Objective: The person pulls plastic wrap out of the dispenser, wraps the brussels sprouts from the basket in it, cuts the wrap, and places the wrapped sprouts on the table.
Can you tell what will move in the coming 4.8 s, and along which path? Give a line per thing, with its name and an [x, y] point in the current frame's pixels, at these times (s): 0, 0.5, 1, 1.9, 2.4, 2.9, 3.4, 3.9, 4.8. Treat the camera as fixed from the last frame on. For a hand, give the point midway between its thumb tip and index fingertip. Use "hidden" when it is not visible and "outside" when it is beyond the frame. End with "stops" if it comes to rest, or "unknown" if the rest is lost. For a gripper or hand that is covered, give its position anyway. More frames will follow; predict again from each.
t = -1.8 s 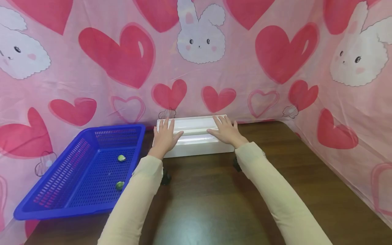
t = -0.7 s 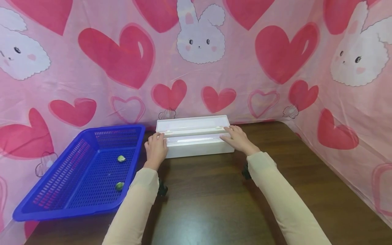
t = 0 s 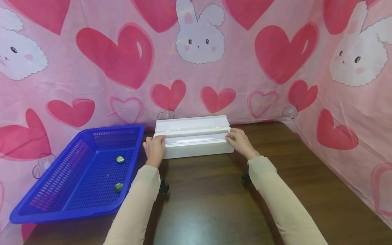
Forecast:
clear plastic wrap sheet: [195, 140] [195, 139] [194, 139] [194, 136] [194, 135] [193, 133] [193, 131] [193, 129] [192, 125]
left hand: [163, 139] [164, 138] [160, 137] [157, 132] [156, 129] [154, 125] [152, 122] [148, 119] [142, 113]
right hand: [227, 139] [227, 138] [227, 137] [228, 130] [229, 127] [231, 123] [232, 119] [233, 114] [235, 108]

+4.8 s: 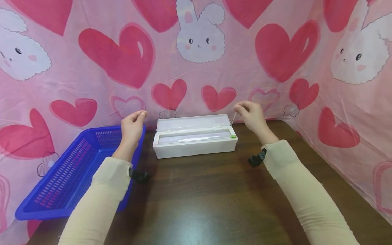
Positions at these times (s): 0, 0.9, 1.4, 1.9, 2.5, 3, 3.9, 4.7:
clear plastic wrap sheet: [192, 123] [193, 127] [194, 136] [196, 144] [197, 158] [199, 170] stops
left hand: [143, 112] [139, 117] [140, 129] [141, 148] [149, 171] [156, 186] [161, 194] [168, 195]
right hand: [236, 106] [241, 115] [245, 133] [247, 149] [249, 169] [247, 184] [241, 188] [241, 190]

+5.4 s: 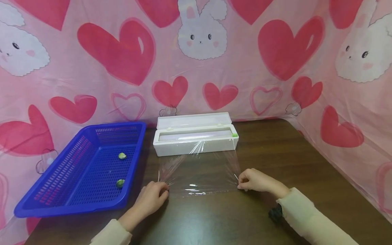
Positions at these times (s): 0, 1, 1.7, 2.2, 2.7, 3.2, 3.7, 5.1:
left hand: [167, 194] [166, 192] [166, 189] [169, 188] [176, 186] [146, 159] [116, 134] [113, 160]
right hand: [242, 190] [237, 185] [236, 182] stops

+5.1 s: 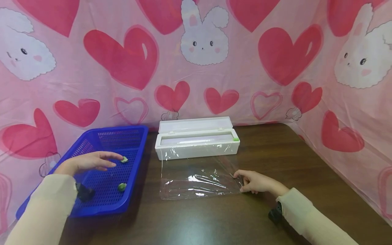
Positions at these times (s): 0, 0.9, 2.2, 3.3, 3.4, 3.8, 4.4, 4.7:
green brussels sprout: [122, 187] [120, 188] [115, 167] [145, 149] [149, 149] [170, 157] [190, 166] [197, 172]
left hand: [116, 164] [121, 184] [115, 168] [146, 148] [151, 148] [172, 156] [193, 166] [200, 172]

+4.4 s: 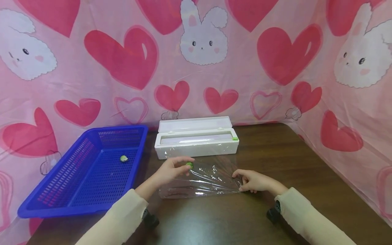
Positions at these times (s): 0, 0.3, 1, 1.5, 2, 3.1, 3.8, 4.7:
green brussels sprout: [189, 165] [196, 171] [202, 180] stops
left hand: [192, 165] [199, 171] [206, 183] [205, 182] [194, 179] [169, 191] [163, 200] [162, 193]
right hand: [237, 185] [237, 185] [237, 185] [237, 185] [237, 185] [241, 191] [243, 194] [242, 190]

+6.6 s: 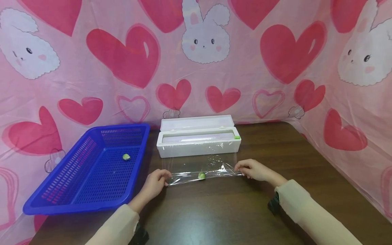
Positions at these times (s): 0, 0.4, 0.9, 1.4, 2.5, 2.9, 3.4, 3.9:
left hand: [167, 178] [169, 179] [171, 182] [172, 183] [198, 177] [199, 179] [198, 176] [197, 171]
right hand: [238, 173] [238, 173] [237, 174] [237, 175] [206, 172] [202, 177] [203, 174] [203, 169]

